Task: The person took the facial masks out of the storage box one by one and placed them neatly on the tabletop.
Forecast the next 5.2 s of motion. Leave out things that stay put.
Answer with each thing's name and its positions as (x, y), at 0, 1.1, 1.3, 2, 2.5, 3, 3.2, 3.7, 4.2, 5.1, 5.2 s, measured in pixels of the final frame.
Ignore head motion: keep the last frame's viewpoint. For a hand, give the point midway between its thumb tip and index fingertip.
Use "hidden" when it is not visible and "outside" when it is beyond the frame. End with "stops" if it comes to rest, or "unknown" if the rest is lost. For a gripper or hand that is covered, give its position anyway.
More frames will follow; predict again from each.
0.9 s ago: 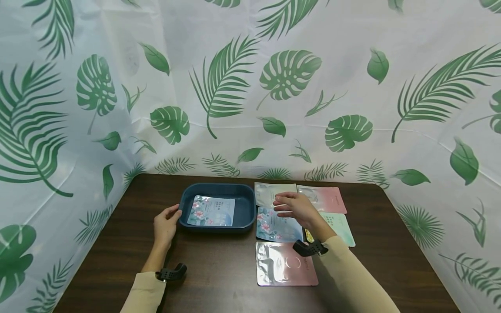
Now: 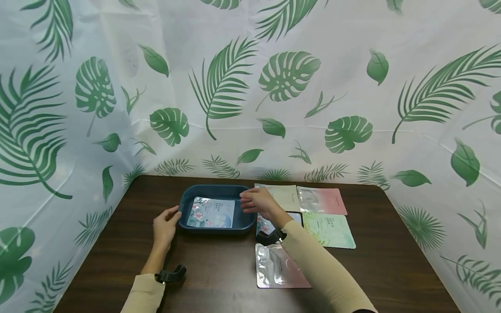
blue floral facial mask packet: (211, 213) (211, 213) (211, 213) (207, 213) (207, 212) (208, 211) (209, 210) (211, 209) (214, 207) (234, 199) (238, 200)
right hand: (250, 195) (235, 209) (236, 209) (234, 209) (234, 209) (235, 207) (235, 206) (236, 204) (240, 200) (262, 194) (265, 194)

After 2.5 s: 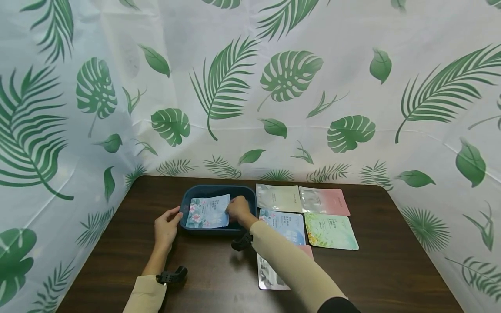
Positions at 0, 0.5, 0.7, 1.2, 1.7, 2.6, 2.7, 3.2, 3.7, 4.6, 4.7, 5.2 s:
blue floral facial mask packet: (208, 212) (209, 211) (210, 211) (213, 210) (215, 207) (236, 200) (239, 200) (257, 201) (283, 206) (324, 237) (326, 241) (339, 256)
right hand: (235, 209) (236, 207) (236, 206) (237, 205) (241, 201) (263, 195) (267, 195) (286, 197) (311, 205) (352, 235) (355, 241) (367, 254)

